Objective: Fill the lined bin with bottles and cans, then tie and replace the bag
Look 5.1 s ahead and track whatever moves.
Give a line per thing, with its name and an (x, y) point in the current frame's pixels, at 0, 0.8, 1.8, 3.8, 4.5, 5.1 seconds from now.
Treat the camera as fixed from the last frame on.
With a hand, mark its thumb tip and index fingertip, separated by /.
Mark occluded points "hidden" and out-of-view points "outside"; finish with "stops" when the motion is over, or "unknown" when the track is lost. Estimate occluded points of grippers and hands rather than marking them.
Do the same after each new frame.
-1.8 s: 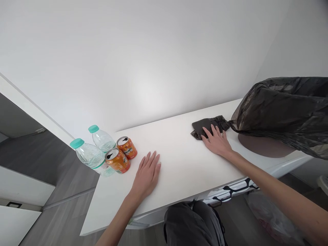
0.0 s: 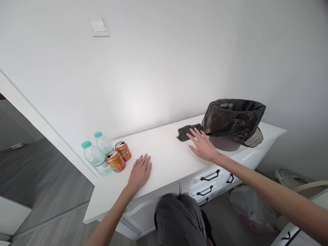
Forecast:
mauve plastic waste bin: (229, 132) (222, 127) (166, 150) (166, 147) stops
black trash bag: (234, 121) (224, 118) (163, 141) (165, 134) stops
clear bottle with teal cap: (96, 159) (96, 159) (96, 159) (149, 109) (160, 120) (158, 130)
left hand: (151, 165)/(151, 157) (149, 169)/(149, 161) (148, 169)/(150, 168) (149, 93)/(140, 86) (164, 120)/(158, 115) (155, 113)/(155, 115)
right hand: (189, 145)/(187, 136) (218, 119)/(220, 111) (164, 143)/(166, 141) (201, 146)/(201, 152) stops

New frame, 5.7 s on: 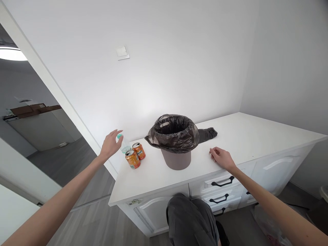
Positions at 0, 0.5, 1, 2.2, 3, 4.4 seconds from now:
clear bottle with teal cap: (125, 146) (123, 147) hidden (175, 131) stops
orange soda can: (133, 159) (133, 159) (133, 159) (134, 159) (141, 133) (180, 127)
orange soda can: (139, 151) (139, 151) (139, 151) (139, 151) (139, 151) (133, 126)

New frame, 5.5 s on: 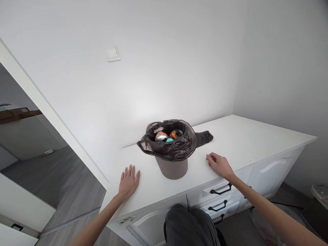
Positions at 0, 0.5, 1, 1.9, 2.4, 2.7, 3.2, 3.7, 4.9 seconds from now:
black trash bag: (169, 144) (169, 144) (169, 144) (169, 144) (169, 144) (169, 144) (168, 143) (170, 136) (164, 115)
left hand: (139, 174)/(134, 168) (138, 175)/(134, 168) (140, 175)/(135, 167) (141, 174)/(138, 166) (142, 173)/(138, 166) (141, 156)/(143, 157) (146, 131)/(140, 136) (141, 118)/(137, 122) (144, 87)/(141, 90)
right hand: (206, 156)/(208, 163) (204, 160)/(207, 165) (205, 160)/(207, 165) (206, 159)/(208, 164) (206, 159)/(208, 164) (199, 143)/(198, 150) (189, 126)/(201, 126) unknown

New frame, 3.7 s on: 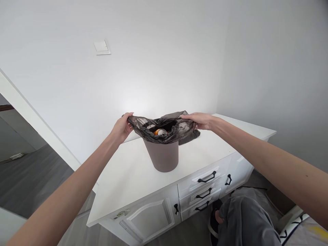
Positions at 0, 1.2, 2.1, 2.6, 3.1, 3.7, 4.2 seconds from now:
black trash bag: (163, 131) (157, 111) (121, 87) (149, 218) (151, 233) outside (151, 229)
left hand: (136, 114)/(132, 117) (138, 84)/(135, 87) outside (44, 172)/(46, 178) (84, 164)/(76, 191) (143, 219)/(129, 178) (109, 194)/(119, 187)

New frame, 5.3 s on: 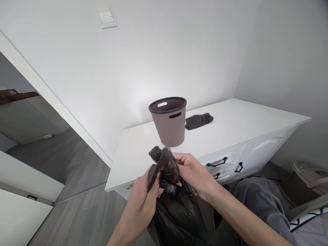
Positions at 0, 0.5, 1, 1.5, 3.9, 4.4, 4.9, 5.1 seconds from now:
black trash bag: (174, 205) (168, 216) (166, 206) (168, 197) (227, 124) (221, 119) (226, 118) (226, 118)
left hand: (161, 172)/(157, 191) (159, 176)/(162, 182) (152, 175)/(146, 169) (148, 160)/(144, 163) (140, 148)/(141, 150) (145, 149)/(145, 151) (148, 148)/(147, 150) (148, 147)/(148, 150)
right hand: (161, 161)/(164, 172) (148, 176)/(146, 182) unknown

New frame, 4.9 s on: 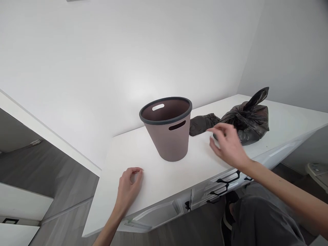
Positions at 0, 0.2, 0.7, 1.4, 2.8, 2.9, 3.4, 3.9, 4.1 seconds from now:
black trash bag: (203, 123) (203, 123) (204, 122) (205, 140) (184, 208) (185, 201) (169, 197) (166, 218) outside
left hand: (143, 170)/(143, 172) (143, 170)/(144, 172) (144, 167)/(144, 170) (142, 174)/(142, 174) (120, 181)/(126, 178) (136, 185)/(134, 178) (123, 197)/(124, 182) (128, 210)/(119, 196) outside/(191, 210)

